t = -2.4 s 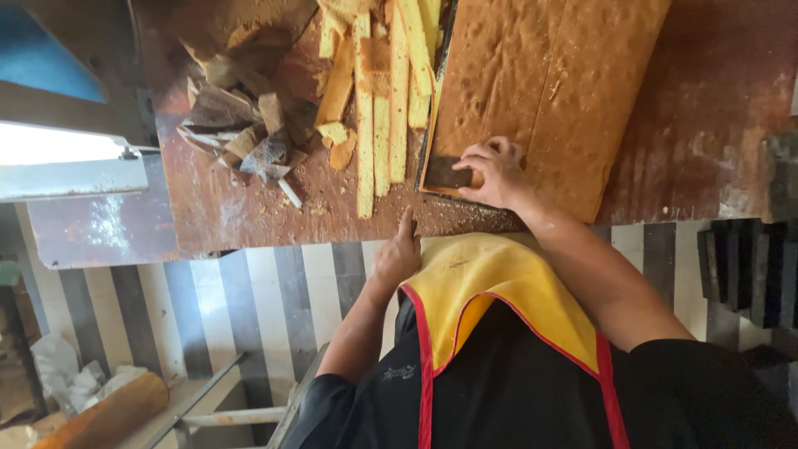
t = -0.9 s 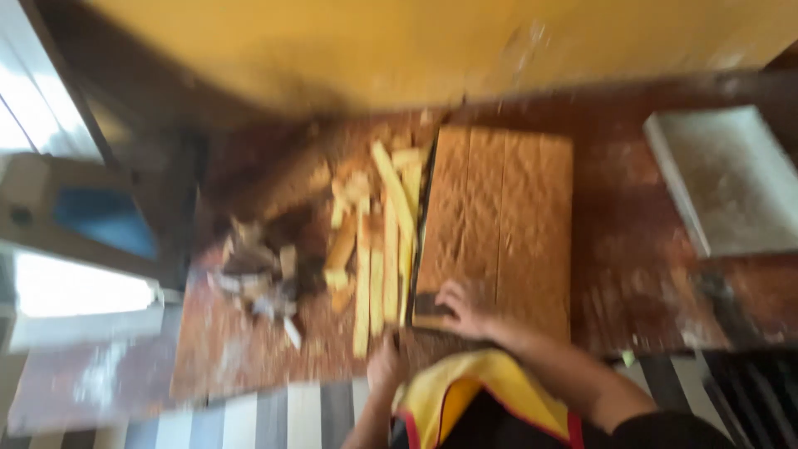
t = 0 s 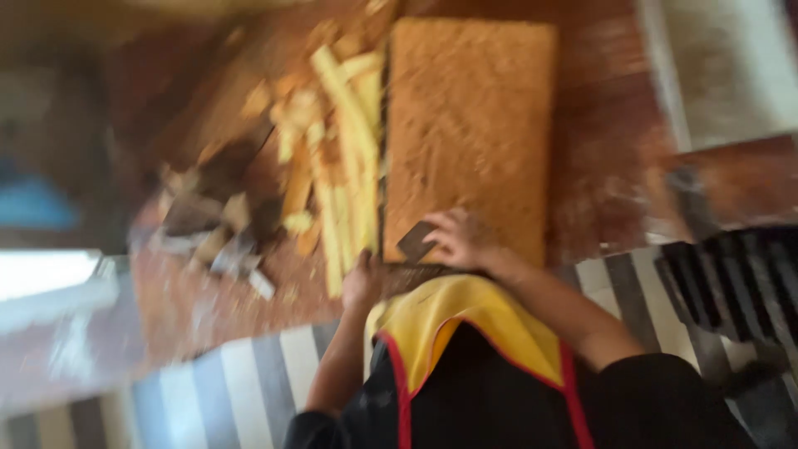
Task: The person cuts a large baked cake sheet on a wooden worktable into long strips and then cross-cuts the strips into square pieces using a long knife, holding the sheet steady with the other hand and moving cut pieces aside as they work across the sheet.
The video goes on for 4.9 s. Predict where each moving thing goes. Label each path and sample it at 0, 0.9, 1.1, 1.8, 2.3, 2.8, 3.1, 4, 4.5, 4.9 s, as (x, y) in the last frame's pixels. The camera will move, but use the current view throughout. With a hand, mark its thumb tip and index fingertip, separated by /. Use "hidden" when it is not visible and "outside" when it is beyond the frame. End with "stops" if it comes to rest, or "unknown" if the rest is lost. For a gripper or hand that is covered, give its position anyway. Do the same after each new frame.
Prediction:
long knife with dark handle: (377, 200) (334, 186) (301, 189) stops
small dark square cutting guide: (419, 239) (511, 193) (511, 195) (508, 195) (495, 195) stops
left hand: (376, 258)/(368, 251) (347, 208)/(334, 204) (385, 218)/(371, 194) (387, 208)/(369, 202) (352, 177)/(343, 173) (332, 164)/(336, 167) (328, 152)/(329, 145) (324, 164)/(328, 157) (320, 159)/(325, 154) (331, 162)/(333, 164)
right hand: (436, 251)/(430, 240) (504, 214)/(517, 187) (505, 215)/(518, 188) (503, 216)/(517, 187) (492, 216)/(503, 189) (491, 212)/(501, 184) stops

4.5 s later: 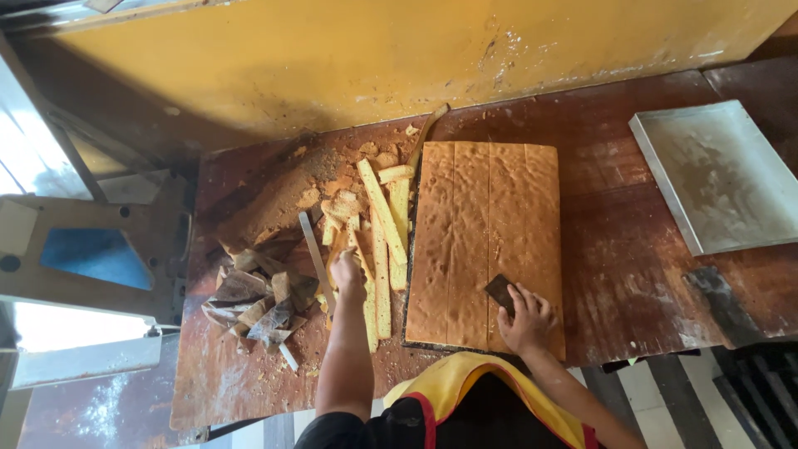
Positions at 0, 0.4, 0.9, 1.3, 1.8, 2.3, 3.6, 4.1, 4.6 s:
large baked cake sheet: (486, 243) (486, 243) (486, 243) (486, 243) (486, 243) (486, 239) (528, 256) (543, 229) (543, 229)
long knife with dark handle: (322, 271) (322, 271) (322, 271) (322, 271) (322, 271) (322, 271) (322, 271) (333, 284) (398, 268)
small dark square cutting guide: (501, 292) (502, 292) (501, 290) (503, 291) (541, 289) (612, 306) (511, 397) hidden hidden
left hand: (351, 253)/(355, 249) (360, 256)/(362, 258) (347, 251)/(359, 264) (359, 257)/(350, 258) (430, 311)/(401, 291) (417, 314)/(397, 303) (372, 305)/(365, 303) (346, 356)/(329, 353) (422, 326)/(417, 311)
right hand: (502, 311)/(511, 286) (502, 310)/(510, 287) (502, 308)/(510, 286) (502, 307)/(511, 286) (535, 298)/(554, 282) (628, 312)/(622, 278) (495, 385)/(482, 379) (563, 370)/(554, 352) (683, 332)/(677, 308)

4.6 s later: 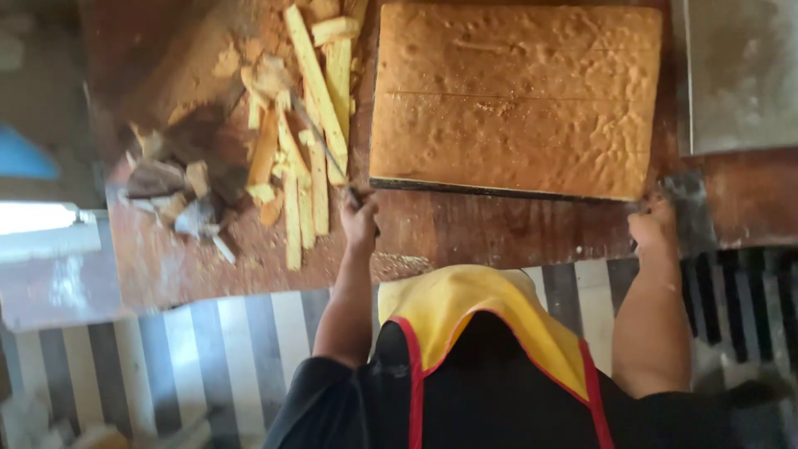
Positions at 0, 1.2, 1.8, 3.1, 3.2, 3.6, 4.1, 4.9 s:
large baked cake sheet: (515, 100) (488, 122) (521, 107) stops
long knife with dark handle: (329, 152) (505, 41) outside (713, 41) (713, 62) (707, 104) (753, 96) outside
small dark square cutting guide: hidden hidden (624, 133) (615, 104) (615, 109) (610, 157) (622, 134) (603, 70)
left hand: (370, 207)/(364, 190) (384, 187)/(384, 175) (580, 194)/(568, 174) (599, 186)/(590, 159) (594, 205)/(588, 175) (586, 216)/(582, 185) (587, 251)/(581, 222) (584, 186)/(578, 158)
right hand: (630, 217)/(632, 193) (616, 175)/(633, 160) (620, 158)/(634, 107) (614, 129)/(617, 94) (614, 134)/(616, 97) (606, 183)/(605, 151) (618, 159)/(627, 115) (604, 97)/(611, 53)

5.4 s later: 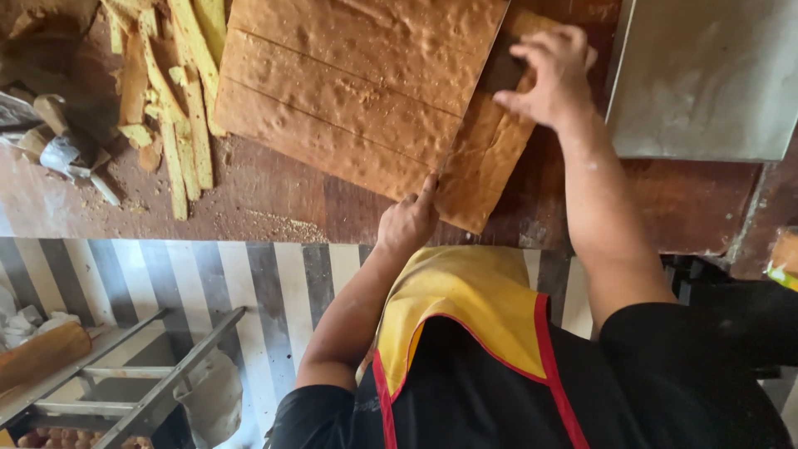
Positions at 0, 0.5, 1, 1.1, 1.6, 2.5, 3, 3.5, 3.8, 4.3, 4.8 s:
long knife with dark handle: (473, 95) (453, 110) (428, 135) (431, 126) (454, 69) (436, 105) (390, 128) (427, 50) (439, 55) (440, 48) (444, 46)
small dark square cutting guide: (504, 65) (455, 148) (473, 108) (490, 63) (488, 30) (446, 132) (456, 89) (464, 18) (463, 13) (480, 4) (489, 7)
left hand: (430, 208)/(432, 172) (423, 203)/(421, 165) (394, 258)/(389, 230) (402, 229)/(398, 198) (423, 179)/(421, 143) (408, 212)/(403, 175) (380, 232)/(372, 201) (391, 176)/(390, 136) (399, 170)/(398, 128) (402, 173)/(402, 131) (402, 160)/(410, 120)
right hand: (495, 104)/(510, 53) (447, 183)/(463, 138) (469, 140)/(491, 85) (483, 102)/(517, 34) (482, 68)/outside (438, 165)/(451, 122) (451, 127)/(473, 66) (460, 61)/outside (460, 59)/outside (476, 42)/outside (483, 42)/outside

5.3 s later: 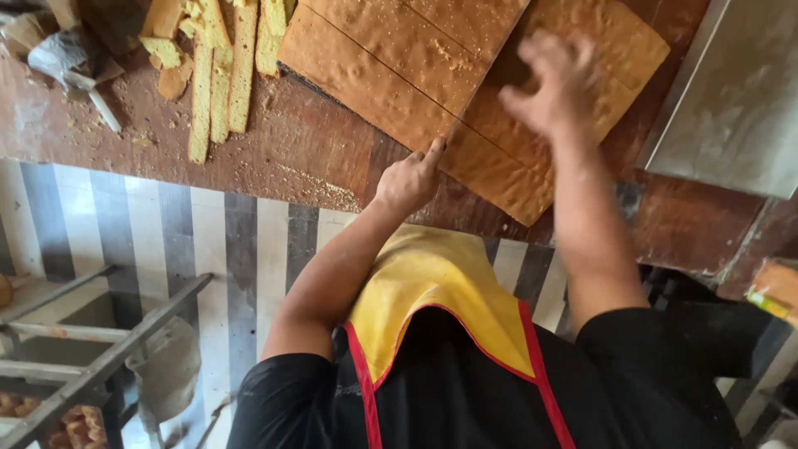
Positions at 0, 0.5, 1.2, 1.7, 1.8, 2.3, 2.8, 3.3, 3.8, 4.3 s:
long knife with dark handle: (489, 67) (466, 77) outside outside outside (473, 34) (443, 71) outside outside outside
small dark square cutting guide: (510, 69) (460, 116) outside outside outside (465, 83) (458, 78) outside outside outside
left hand: (433, 172)/(440, 136) (418, 175)/(420, 139) (457, 109)/(457, 68) (453, 103)/(464, 57) (450, 106)/(462, 62) (417, 139)/(425, 98) (392, 181)/(396, 145) (429, 109)/(430, 63) (444, 60)/(449, 15) (421, 99)/(429, 57)
right hand: (503, 99)/(524, 49) (450, 148)/(473, 101) (526, 9)/outside (527, 8)/outside (531, 3)/outside (458, 108)/(479, 66) (448, 112)/(466, 69) outside outside (503, 1)/outside

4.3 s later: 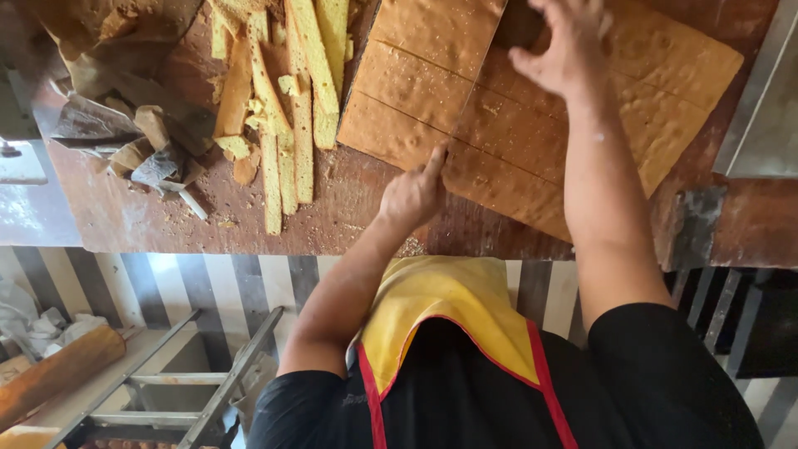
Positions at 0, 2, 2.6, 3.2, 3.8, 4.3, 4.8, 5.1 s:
long knife with dark handle: (481, 69) (463, 42) (433, 66) (406, 122) outside (435, 33) (405, 75) (335, 204)
small dark square cutting guide: (521, 25) hidden (446, 102) (449, 104) (459, 65) (469, 32) (430, 79) (399, 100)
left hand: (438, 177)/(440, 137) (425, 146)/(426, 106) (406, 161)/(405, 120) (375, 223)/(371, 189) (399, 109)/(397, 65) (399, 142)/(399, 98) (375, 180)/(374, 143) (320, 274)/(309, 248)

